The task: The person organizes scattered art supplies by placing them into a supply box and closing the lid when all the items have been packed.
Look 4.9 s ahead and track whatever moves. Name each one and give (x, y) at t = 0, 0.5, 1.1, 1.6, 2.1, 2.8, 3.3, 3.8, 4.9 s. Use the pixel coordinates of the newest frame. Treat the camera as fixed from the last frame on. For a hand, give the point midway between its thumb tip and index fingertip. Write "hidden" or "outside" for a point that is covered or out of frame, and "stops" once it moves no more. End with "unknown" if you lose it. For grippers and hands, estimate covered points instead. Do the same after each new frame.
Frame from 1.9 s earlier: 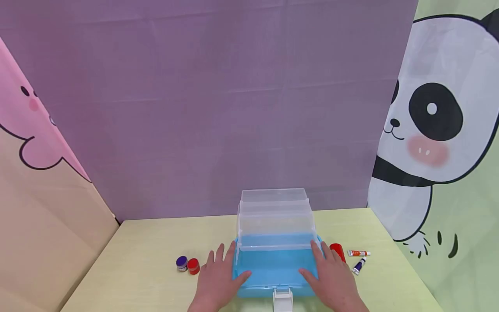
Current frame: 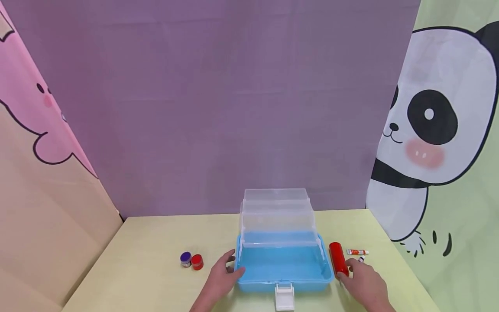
red paint bottle: (338, 259) (338, 259) (338, 257) (334, 255) (336, 250) (337, 238) (323, 236) (303, 245) (277, 253)
right hand: (332, 270) (334, 270) (332, 265) (331, 264) (332, 258) (335, 245) (321, 242) (301, 245) (276, 252)

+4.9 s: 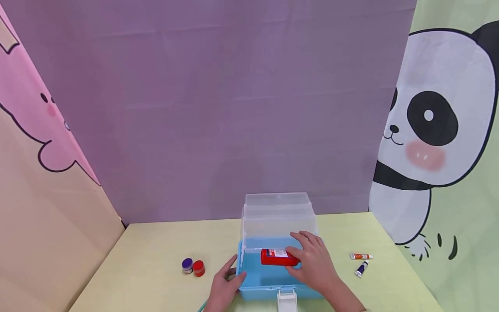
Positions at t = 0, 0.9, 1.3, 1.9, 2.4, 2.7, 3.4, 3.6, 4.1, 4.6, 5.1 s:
red paint bottle: (279, 257) (275, 261) (275, 261) (276, 258) (266, 265) (264, 257) stops
right hand: (278, 256) (273, 260) (274, 259) (275, 256) (272, 254) (274, 256) (299, 266) (309, 270) (329, 275) (346, 271) (358, 261)

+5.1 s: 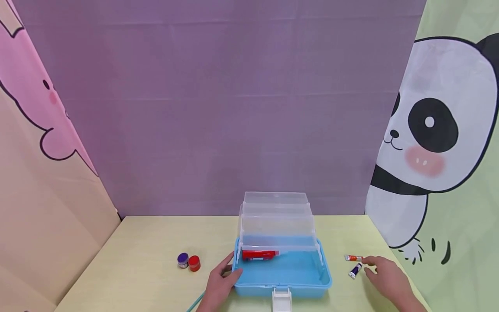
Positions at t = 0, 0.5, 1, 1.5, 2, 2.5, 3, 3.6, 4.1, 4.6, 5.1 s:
purple paint tube: (356, 270) (355, 270) (354, 271) (353, 268) (354, 265) (352, 258) (343, 247) (328, 239) (327, 238) (320, 235) (308, 232)
right hand: (353, 263) (350, 260) (352, 266) (354, 272) (354, 269) (354, 262) (344, 251) (329, 242) (326, 240) (322, 236) (310, 233)

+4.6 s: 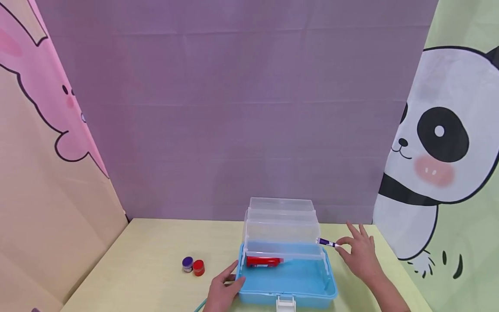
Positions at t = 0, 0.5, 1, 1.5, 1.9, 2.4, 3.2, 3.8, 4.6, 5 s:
purple paint tube: (326, 243) (313, 240) (304, 239) (299, 234) (299, 237) (299, 249) stops
right hand: (327, 244) (316, 241) (307, 239) (302, 235) (301, 235) (313, 235) (341, 243) (360, 252) unknown

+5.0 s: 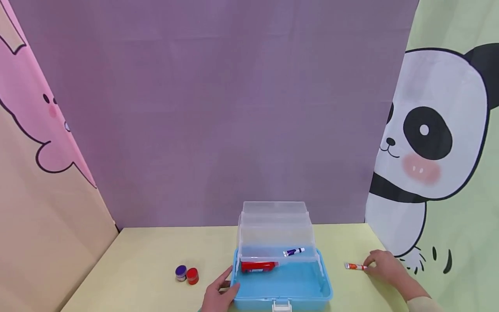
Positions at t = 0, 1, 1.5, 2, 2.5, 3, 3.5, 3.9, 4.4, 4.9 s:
orange paint tube: (356, 267) (352, 254) (342, 250) (334, 248) (325, 245) (316, 244) (308, 244) (301, 244) (297, 242) (296, 239)
right hand: (355, 265) (350, 257) (341, 252) (333, 250) (326, 247) (317, 245) (309, 244) (303, 243) (299, 241) (297, 238)

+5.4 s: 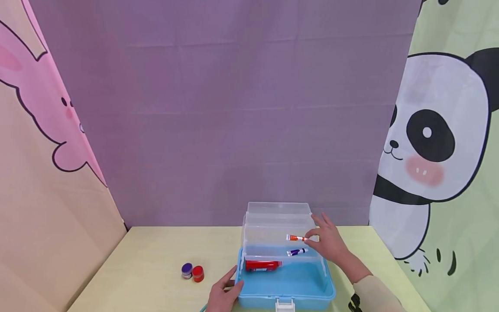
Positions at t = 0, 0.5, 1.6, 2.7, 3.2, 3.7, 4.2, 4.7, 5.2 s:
right hand: (297, 238) (297, 239) (302, 237) (311, 252) (311, 261) (313, 267) (313, 268) (324, 272) (324, 284)

